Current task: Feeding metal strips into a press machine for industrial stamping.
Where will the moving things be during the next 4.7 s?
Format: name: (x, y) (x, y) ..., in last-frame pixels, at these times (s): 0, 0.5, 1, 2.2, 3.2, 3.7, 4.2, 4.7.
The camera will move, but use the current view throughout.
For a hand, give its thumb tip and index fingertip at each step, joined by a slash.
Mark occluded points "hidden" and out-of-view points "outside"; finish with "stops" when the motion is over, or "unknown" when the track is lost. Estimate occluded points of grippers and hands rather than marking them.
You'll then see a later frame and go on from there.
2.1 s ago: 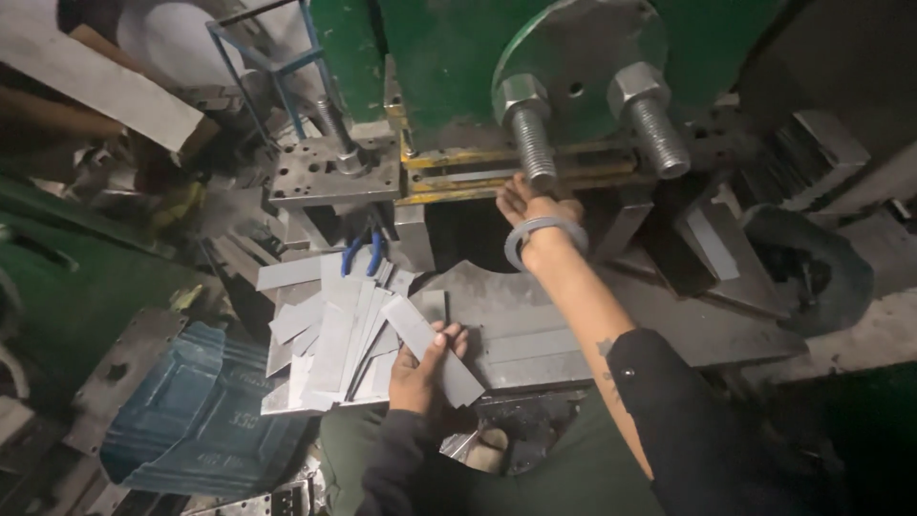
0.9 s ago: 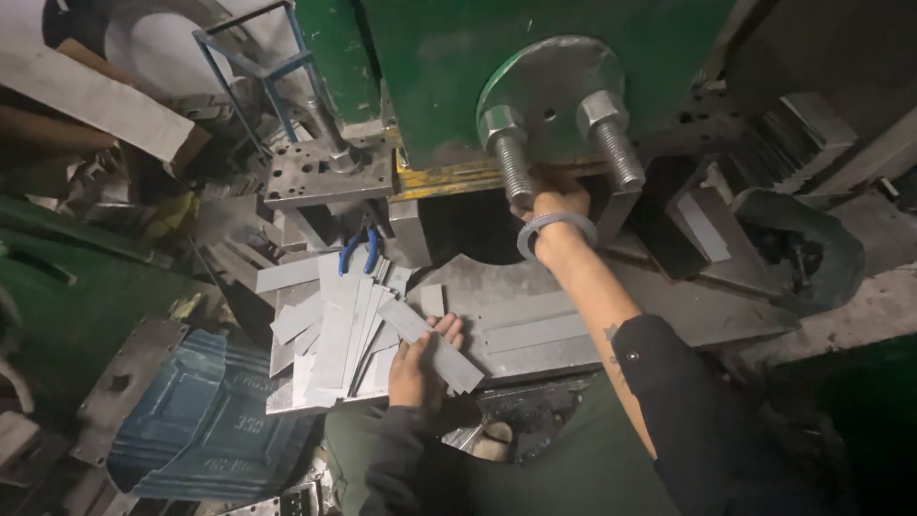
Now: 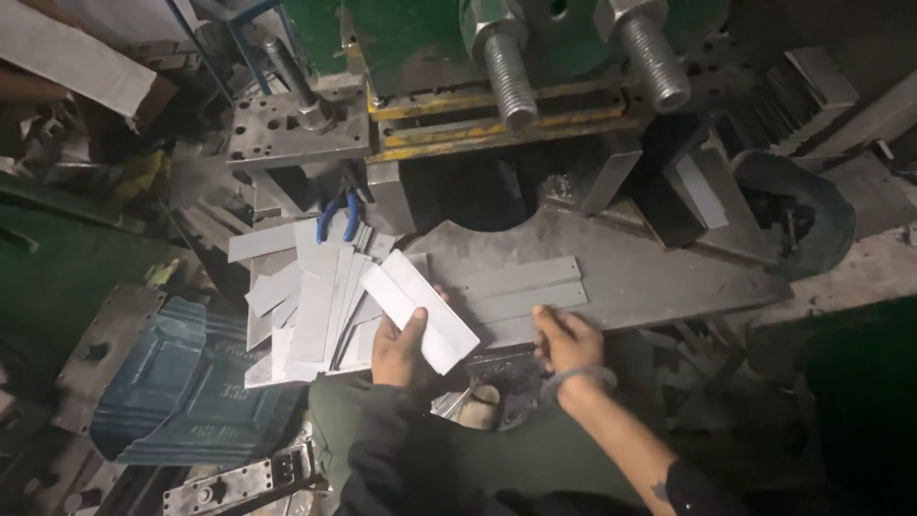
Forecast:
grey metal strip: (433, 301) (497, 248) (483, 120) hidden (519, 297) stops
grey metal strip: hidden hidden hidden hidden (419, 300) (462, 294) (483, 118) (488, 119)
left hand: (420, 309)/(408, 291) (430, 312)/(426, 303) (427, 311)/(423, 286) (413, 316)/(412, 286) (414, 311)/(405, 291) (437, 310)/(432, 297) (420, 302)/(419, 285) (420, 302)/(419, 284)
right hand: (536, 311)/(537, 320) (497, 257)/(498, 253) (511, 133)/(522, 128) (522, 145)/(534, 131) (545, 313)/(550, 321) (478, 296)/(478, 291) (522, 132)/(524, 129) (520, 141)/(514, 150)

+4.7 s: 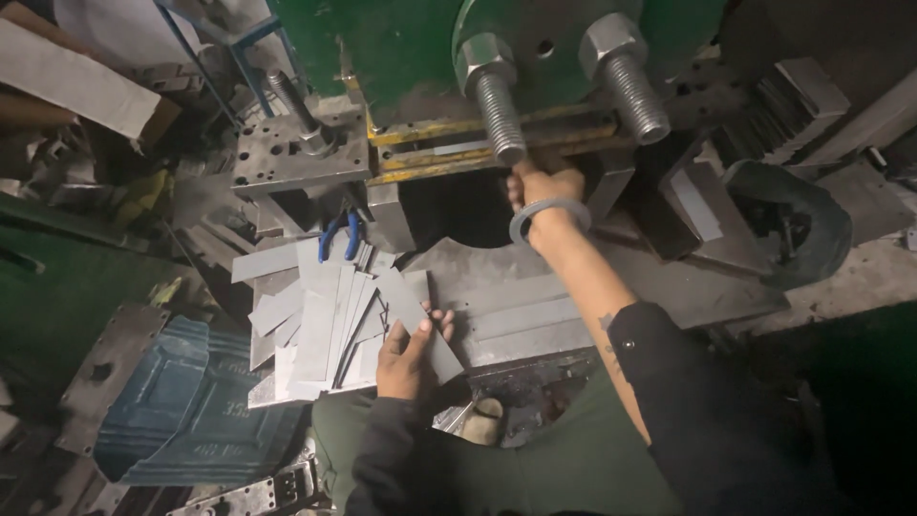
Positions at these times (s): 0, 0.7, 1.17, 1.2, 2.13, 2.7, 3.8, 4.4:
grey metal strip: (490, 145) (514, 225) (530, 282) (534, 298) (519, 317) (519, 317) (519, 317) hidden
grey metal strip: (418, 324) (419, 326) (420, 321) (422, 321) (507, 212) (485, 144) (517, 208) (529, 319)
left hand: (426, 324)/(423, 305) (425, 326)/(424, 308) (410, 321)/(417, 305) (412, 321)/(416, 305) (422, 301)/(434, 290) (425, 311)/(432, 300) (425, 315)/(431, 302) (468, 344)/(456, 321)
right hand: (522, 165)/(516, 174) (525, 160)/(515, 167) (539, 293)/(542, 298) (541, 310)/(544, 315) (502, 223)/(513, 223) (511, 162)/(501, 159) (521, 223)/(540, 230) (579, 324)/(595, 304)

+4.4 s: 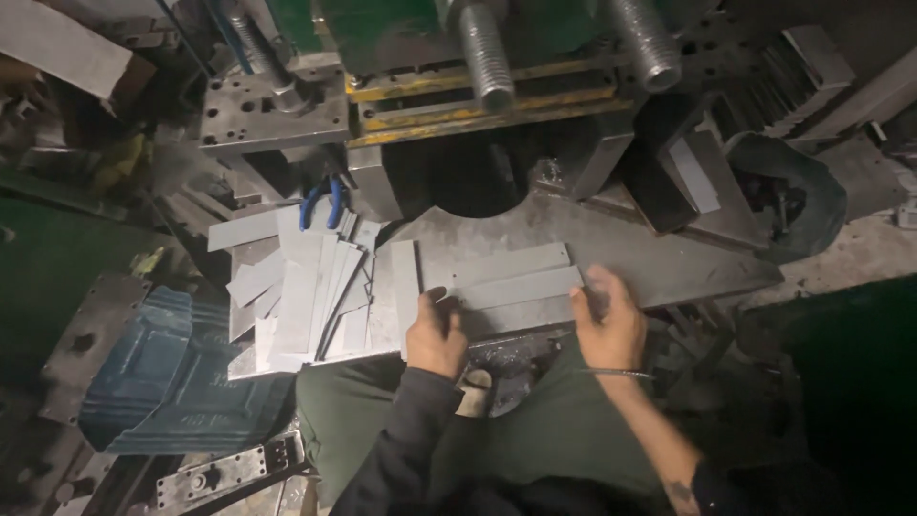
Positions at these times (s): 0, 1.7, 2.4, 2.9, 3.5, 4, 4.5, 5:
bunch of grey metal strips: hidden hidden hidden hidden hidden (384, 277) (402, 314) (371, 377)
left hand: (456, 315)/(444, 290) (465, 306)/(465, 261) (517, 274)/(515, 247) (536, 256)/(522, 255) (404, 308)/(392, 290) (401, 281)/(388, 279) (385, 312)/(403, 290) (372, 377)/(375, 342)
right hand: (571, 294)/(588, 273) (619, 353)/(638, 321) unknown

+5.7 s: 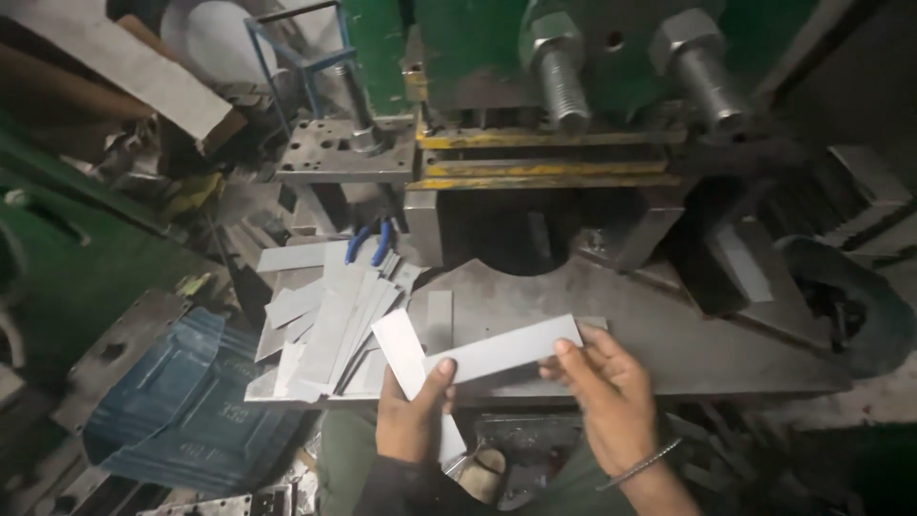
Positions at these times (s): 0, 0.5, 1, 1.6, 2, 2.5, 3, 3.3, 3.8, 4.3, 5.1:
bunch of grey metal strips: (417, 384) (438, 349) (442, 364) (440, 359) (441, 358) (439, 358) (440, 362) (439, 362) (441, 371) (448, 384) (472, 386)
grey metal strip: (504, 351) (553, 210) (542, 174) (542, 168) (554, 168) (548, 166) (554, 177) (570, 350) (596, 381) (553, 360) (553, 360)
left hand: (446, 367)/(431, 358) (431, 324)/(439, 316) (445, 345)/(445, 331) (446, 346)/(442, 332) (447, 346)/(445, 330) (443, 352)/(442, 331) (436, 354)/(433, 325) (433, 361)/(432, 324) (448, 378)/(441, 340) (461, 399)/(455, 357) (478, 415)/(473, 368)
right hand: (559, 355)/(558, 331) (568, 231)/(571, 231) (579, 194)/(568, 189) (554, 182)/(557, 183) (559, 175)/(566, 177) (566, 191)/(570, 185) (572, 190)/(576, 193) (576, 365)/(579, 364) (603, 394)/(600, 394) (613, 394)/(628, 374) (603, 410)/(626, 362)

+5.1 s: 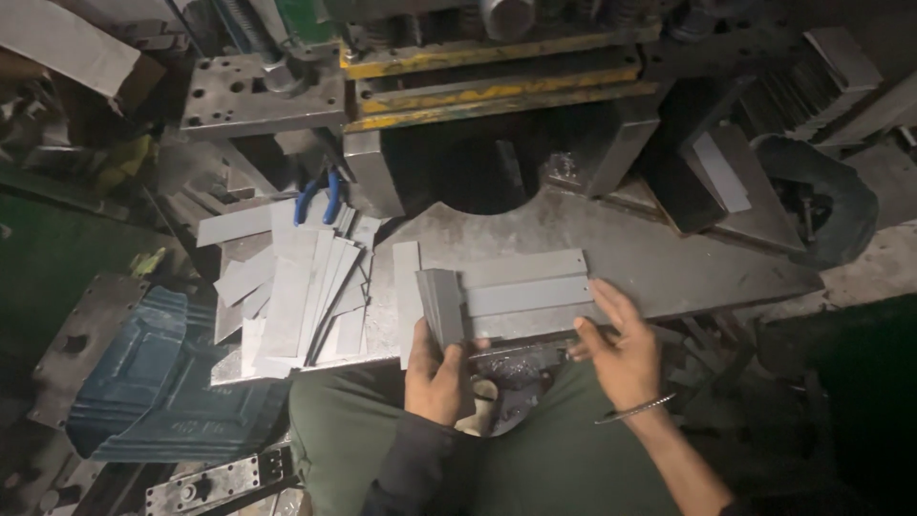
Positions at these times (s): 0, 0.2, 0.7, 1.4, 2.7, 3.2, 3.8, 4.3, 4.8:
bunch of grey metal strips: (446, 330) (438, 336) (432, 322) (409, 303) (404, 304) (410, 306) (406, 305) stops
grey metal strip: hidden hidden (470, 322) (479, 82) (483, 83) (491, 86) (483, 89) (508, 178) (535, 272)
left hand: (455, 357)/(445, 311) (447, 356)/(440, 313) (457, 331)/(447, 311) (400, 285)/(403, 267) (400, 293)/(402, 270) (405, 289)/(385, 270) (403, 292)/(387, 267) (399, 292)/(385, 268) (385, 291)/(385, 268)
right hand: (580, 333)/(599, 282) (584, 334)/(607, 287) (497, 321)/(491, 306) (503, 90)/(509, 93) (503, 87)/(510, 102) (508, 88)/(516, 120) (511, 114)/(513, 118) (513, 96)/(513, 105) (544, 279)/(550, 290)

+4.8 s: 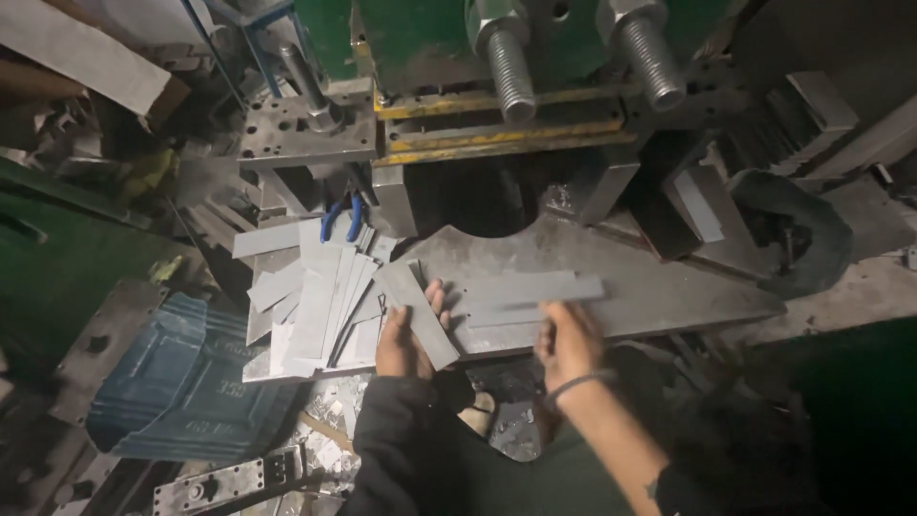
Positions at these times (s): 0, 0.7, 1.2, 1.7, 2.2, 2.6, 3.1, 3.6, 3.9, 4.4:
grey metal strip: (537, 292) (521, 305) (521, 305) (521, 305) (521, 305) (521, 305) (521, 305) hidden hidden hidden
grey metal strip: hidden hidden (486, 224) (486, 126) (494, 125) (505, 149) (521, 184) (521, 307) stops
grey metal strip: hidden hidden hidden hidden hidden hidden hidden (429, 310) (444, 311) (490, 131)
left hand: (405, 306)/(404, 285) (426, 306)/(409, 291) (423, 299)/(415, 287) (424, 297)/(420, 284) (419, 300)/(416, 287) (420, 313)/(414, 286) (413, 311)/(405, 287) (422, 311)/(412, 293) (436, 313)/(426, 294) (428, 306)/(418, 280)
right hand: (545, 299)/(550, 309) (513, 318)/(516, 329) (495, 232)/(502, 235) (511, 132)/(517, 135) (515, 129)/(532, 137) (527, 143)/(541, 138) (528, 198)/(533, 203) (527, 316)/(529, 329) (456, 311)/(462, 308) (517, 141)/(519, 142)

